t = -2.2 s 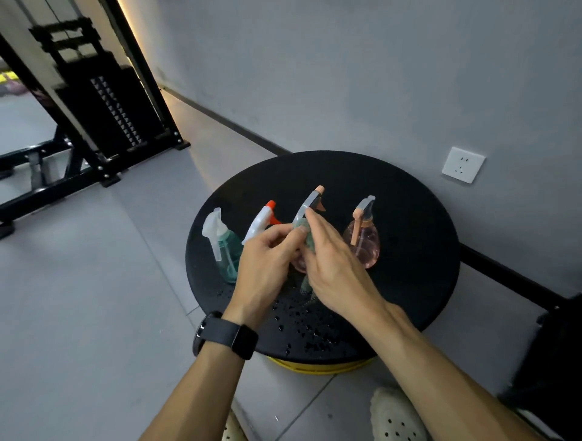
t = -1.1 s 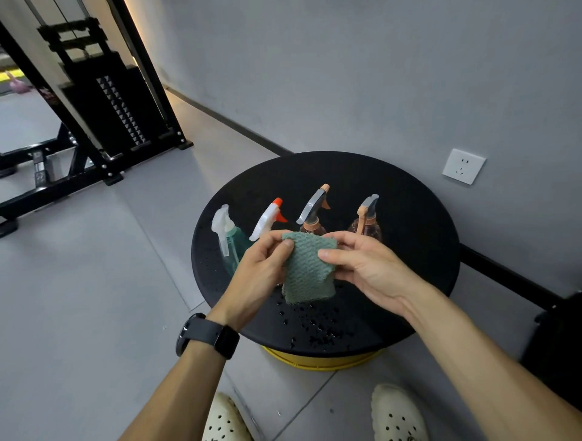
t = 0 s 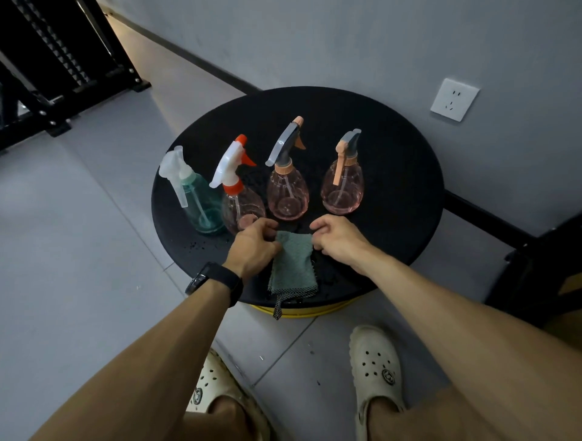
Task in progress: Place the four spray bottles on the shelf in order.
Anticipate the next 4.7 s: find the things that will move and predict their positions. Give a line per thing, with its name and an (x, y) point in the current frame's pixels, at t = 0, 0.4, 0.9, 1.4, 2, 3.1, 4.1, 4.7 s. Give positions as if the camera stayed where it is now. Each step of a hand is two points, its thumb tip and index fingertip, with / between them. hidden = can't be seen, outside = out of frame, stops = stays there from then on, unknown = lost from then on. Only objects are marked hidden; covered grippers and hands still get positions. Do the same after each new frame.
pink spray bottle with gray head and long peach trigger: (343, 179) (343, 179) (343, 179) (343, 179) (345, 179) (428, 179) hidden outside
left hand: (280, 243)/(276, 226) (277, 221)/(279, 210) (275, 213)/(278, 201) (285, 196)/(288, 186) (309, 189)/(312, 180) (368, 146)/(373, 141) outside outside
right hand: (315, 239)/(308, 228) (313, 231)/(309, 221) (356, 206)/(350, 199) (388, 173)/(382, 160) (341, 158)/(351, 150) (426, 129)/(423, 134) unknown

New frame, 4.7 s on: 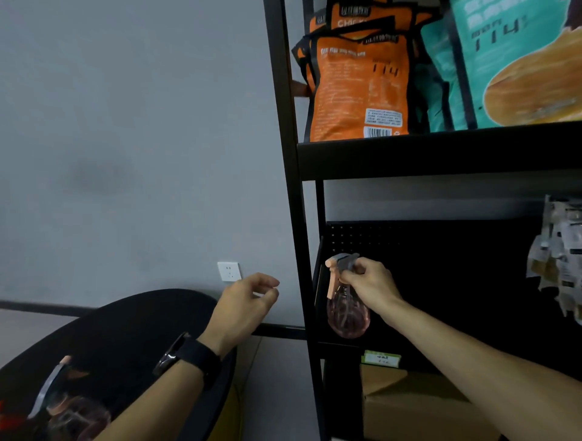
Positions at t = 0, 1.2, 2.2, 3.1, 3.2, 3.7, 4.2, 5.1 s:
pink spray bottle with gray head and long peach trigger: (346, 302) (331, 307) stops
pink spray bottle with gray head and peach collar: (73, 411) (73, 411) (73, 411) (73, 411) (73, 411) (64, 421) (61, 418) (126, 345)
left hand: (273, 287)/(279, 283) (277, 279)/(282, 276) (123, 292)/(136, 283) outside outside outside/(23, 434) outside/(11, 435) (34, 347)/(49, 334)
right hand: (339, 271)/(341, 272) (321, 281)/(328, 276) (196, 277)/(207, 261) (57, 416)/(70, 400) (53, 421)/(70, 404) (39, 416)/(57, 401) (42, 400)/(55, 395) (105, 308)/(125, 308)

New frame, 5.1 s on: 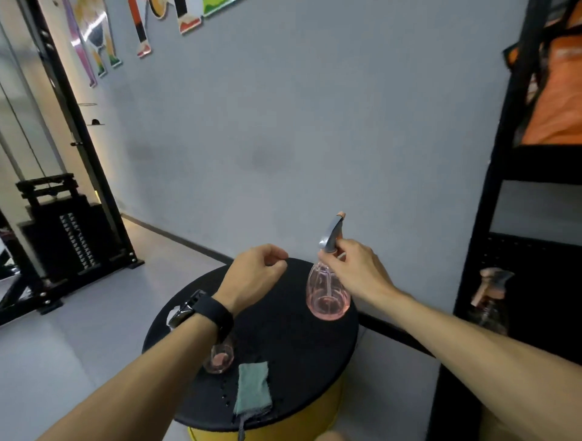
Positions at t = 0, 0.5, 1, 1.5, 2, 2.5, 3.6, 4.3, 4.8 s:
pink spray bottle with gray head and peach collar: (327, 279) (425, 292) (545, 316) (568, 329) (551, 329) stops
left hand: (283, 260)/(287, 256) (361, 258)/(366, 254) (481, 266)/(485, 262) (521, 293)/(528, 292) (514, 300)/(520, 295) (509, 299)/(517, 295) (360, 255)/(367, 250) (188, 322)/(195, 318) (183, 355)/(188, 349)
right hand: (320, 249)/(325, 255) (415, 254)/(420, 259) (540, 272)/(541, 276) (561, 298)/(563, 299) (543, 303)/(547, 307) (543, 308)/(552, 308) (418, 252)/(425, 243) (245, 309)/(252, 300) (212, 346)/(220, 331)

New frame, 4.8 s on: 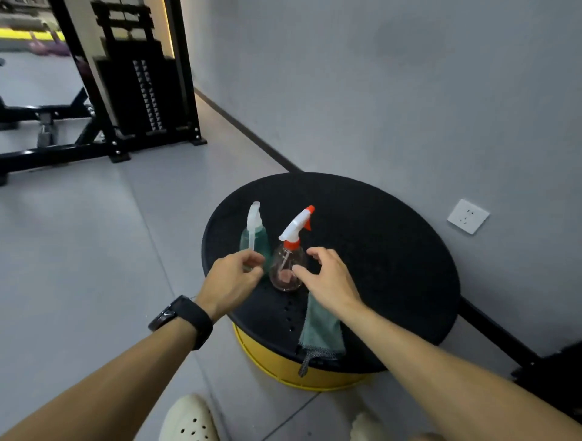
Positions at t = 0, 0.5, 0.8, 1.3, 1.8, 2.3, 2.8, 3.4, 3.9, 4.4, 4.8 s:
clear spray bottle with white and red head: (288, 257) (286, 258) (289, 256) (364, 251) outside hidden hidden hidden hidden hidden hidden
left hand: (260, 263)/(265, 258) (259, 273)/(263, 269) (261, 270)/(265, 266) (301, 249)/(307, 246) (484, 230)/(487, 225) outside outside outside outside outside unknown
right hand: (296, 265)/(306, 250) (280, 246)/(288, 246) (285, 242)/(289, 241) (351, 227)/(355, 221) outside outside unknown

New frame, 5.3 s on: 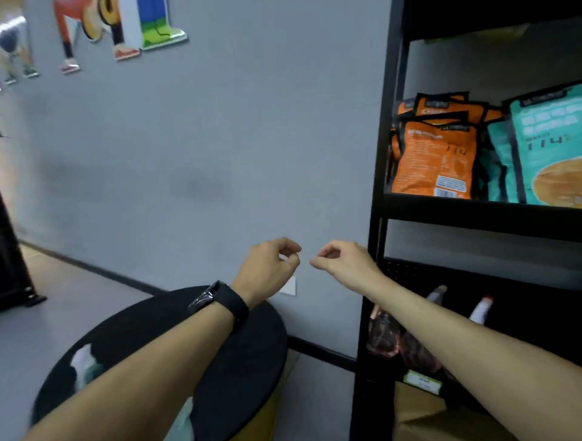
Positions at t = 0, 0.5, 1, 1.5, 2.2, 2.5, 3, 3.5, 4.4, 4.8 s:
teal spray bottle with white head: (89, 373) (89, 373) (89, 373) (82, 386) (107, 346) (157, 302) (296, 266) (480, 275) outside (581, 352)
left hand: (293, 251)/(300, 247) (113, 313)/(122, 307) (46, 381)/(55, 373) (50, 387)/(59, 381) (71, 335)/(79, 331) (122, 284)/(127, 281) (274, 233)/(279, 229) (415, 232)/(419, 229) (496, 274)/(504, 273) (492, 289)/(495, 288)
right hand: (311, 260)/(316, 260) (145, 318)/(154, 313) (99, 368)/(103, 361) (84, 375)/(86, 362) (110, 326)/(107, 318) (159, 281)/(157, 274) (293, 239)/(291, 240) (457, 242)/(452, 242) (552, 306)/(544, 300) (540, 338)/(533, 330)

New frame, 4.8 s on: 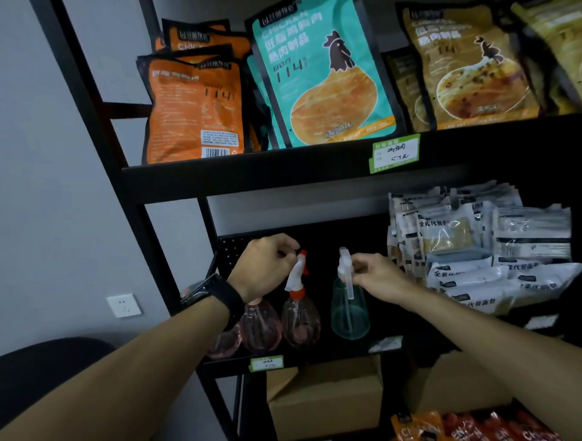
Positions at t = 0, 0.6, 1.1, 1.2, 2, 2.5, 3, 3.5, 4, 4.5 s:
pink spray bottle with gray head and long peach trigger: (226, 340) (226, 340) (226, 340) (226, 340) (226, 340) (212, 325) (209, 325) (207, 325) stops
teal spray bottle with white head: (349, 301) (328, 304) (324, 307) (304, 301) stops
left hand: (291, 249)/(296, 245) (285, 256)/(292, 252) (266, 252)/(275, 246) (255, 248)/(263, 242) (179, 270)/(191, 263) (166, 292)/(177, 291) (168, 295)/(179, 293) (172, 296)/(183, 294) stops
right hand: (342, 277)/(338, 271) (333, 283)/(328, 273) (336, 288)/(331, 272) (345, 281)/(338, 262) (240, 249)/(234, 238) (200, 296)/(180, 287) (195, 291)/(187, 295) (200, 291)/(195, 295) (202, 290)/(196, 295) (196, 291)/(193, 293)

